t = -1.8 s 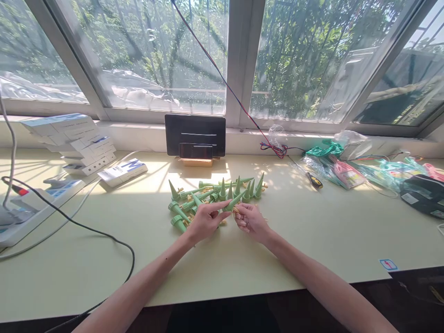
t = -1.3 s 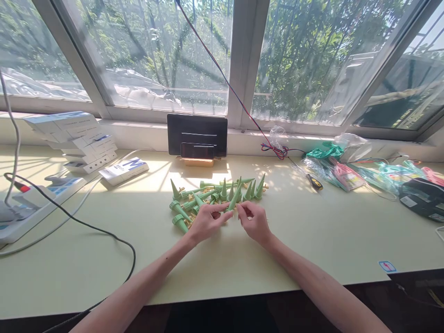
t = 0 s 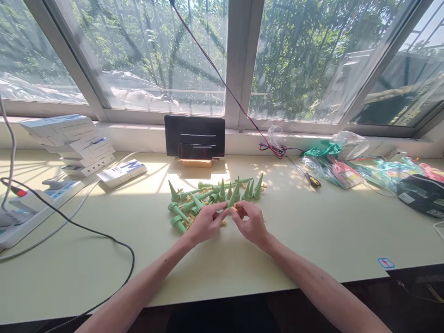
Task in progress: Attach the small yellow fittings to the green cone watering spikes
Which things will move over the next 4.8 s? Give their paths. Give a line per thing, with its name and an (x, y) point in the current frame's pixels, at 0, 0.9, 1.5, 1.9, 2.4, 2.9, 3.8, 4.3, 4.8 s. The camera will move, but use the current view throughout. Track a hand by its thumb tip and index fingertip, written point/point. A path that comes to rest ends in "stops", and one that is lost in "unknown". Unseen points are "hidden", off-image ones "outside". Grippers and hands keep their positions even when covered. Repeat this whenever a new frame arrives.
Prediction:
green cone watering spike: (232, 198) (229, 198) (229, 202) (229, 201) (229, 201) (226, 201) (220, 196) stops
small yellow fitting: (233, 210) (231, 211) (232, 214) (233, 213) (234, 213) (232, 209) (251, 192) hidden hidden
left hand: (228, 211)/(232, 207) (228, 212)/(230, 207) (229, 215)/(229, 211) (230, 215)/(230, 211) (230, 214)/(229, 210) (229, 210)/(226, 206) (224, 206)/(220, 205) stops
right hand: (232, 210)/(233, 213) (231, 211)/(233, 219) (233, 212)/(237, 224) (234, 211)/(237, 224) (234, 210)/(236, 221) (234, 208)/(233, 214) (251, 192)/(250, 198) (250, 206)/(248, 207) (250, 209)/(248, 210)

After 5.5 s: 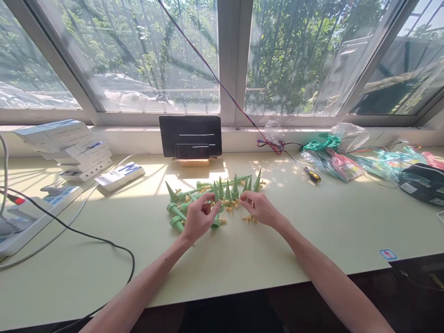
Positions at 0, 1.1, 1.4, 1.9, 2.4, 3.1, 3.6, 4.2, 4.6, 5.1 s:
green cone watering spike: (216, 194) (218, 195) (219, 195) (221, 195) (222, 197) (224, 200) stops
small yellow fitting: (240, 201) (234, 203) (232, 204) (230, 206) (229, 207) (231, 207) stops
right hand: (241, 202)/(242, 205) (234, 204)/(235, 206) (234, 205)/(234, 206) (232, 206)/(231, 207) (232, 207)/(231, 209) (233, 204)/(237, 216) (232, 209)/(231, 209) (233, 208)/(237, 218) (230, 209)/(231, 210) (232, 208)/(237, 217)

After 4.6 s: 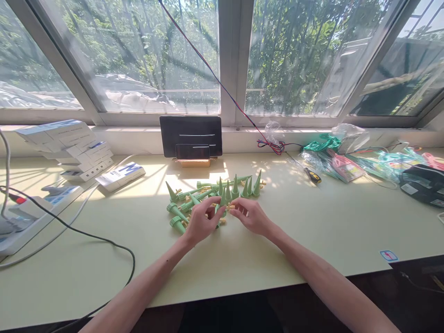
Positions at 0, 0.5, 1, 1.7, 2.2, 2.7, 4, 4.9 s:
right hand: (230, 210)/(231, 210) (233, 209)/(237, 218) (233, 207)/(236, 219) (231, 209)/(241, 220) (233, 208)/(240, 222) (230, 211)/(234, 217) (233, 211)/(243, 221) (230, 212)/(238, 221)

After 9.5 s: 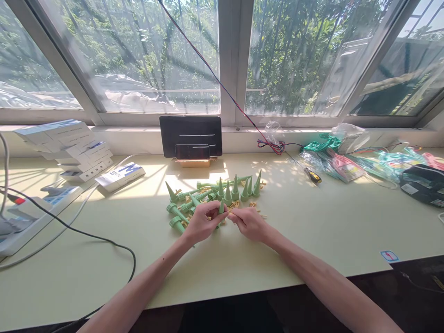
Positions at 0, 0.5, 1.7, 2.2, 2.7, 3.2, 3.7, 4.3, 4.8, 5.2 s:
green cone watering spike: (221, 206) (221, 204) (181, 187) (181, 191) (183, 193) (184, 194) hidden hidden hidden hidden
left hand: (230, 214)/(225, 217) (228, 211)/(226, 214) (186, 185)/(182, 179) (187, 191)/(185, 184) (186, 190)/(186, 187) (188, 191)/(188, 189) (191, 188)/(193, 184) (214, 170)/(214, 167) (210, 183)/(214, 182) (219, 198)/(223, 196)
right hand: (230, 215)/(240, 223) (229, 213)/(238, 224) (232, 209)/(238, 224) (231, 211)/(238, 225) (230, 213)/(241, 223) (229, 216)/(242, 225) (228, 217)/(233, 224) (225, 221)/(242, 230) (226, 221)/(241, 228) (226, 226)/(237, 235)

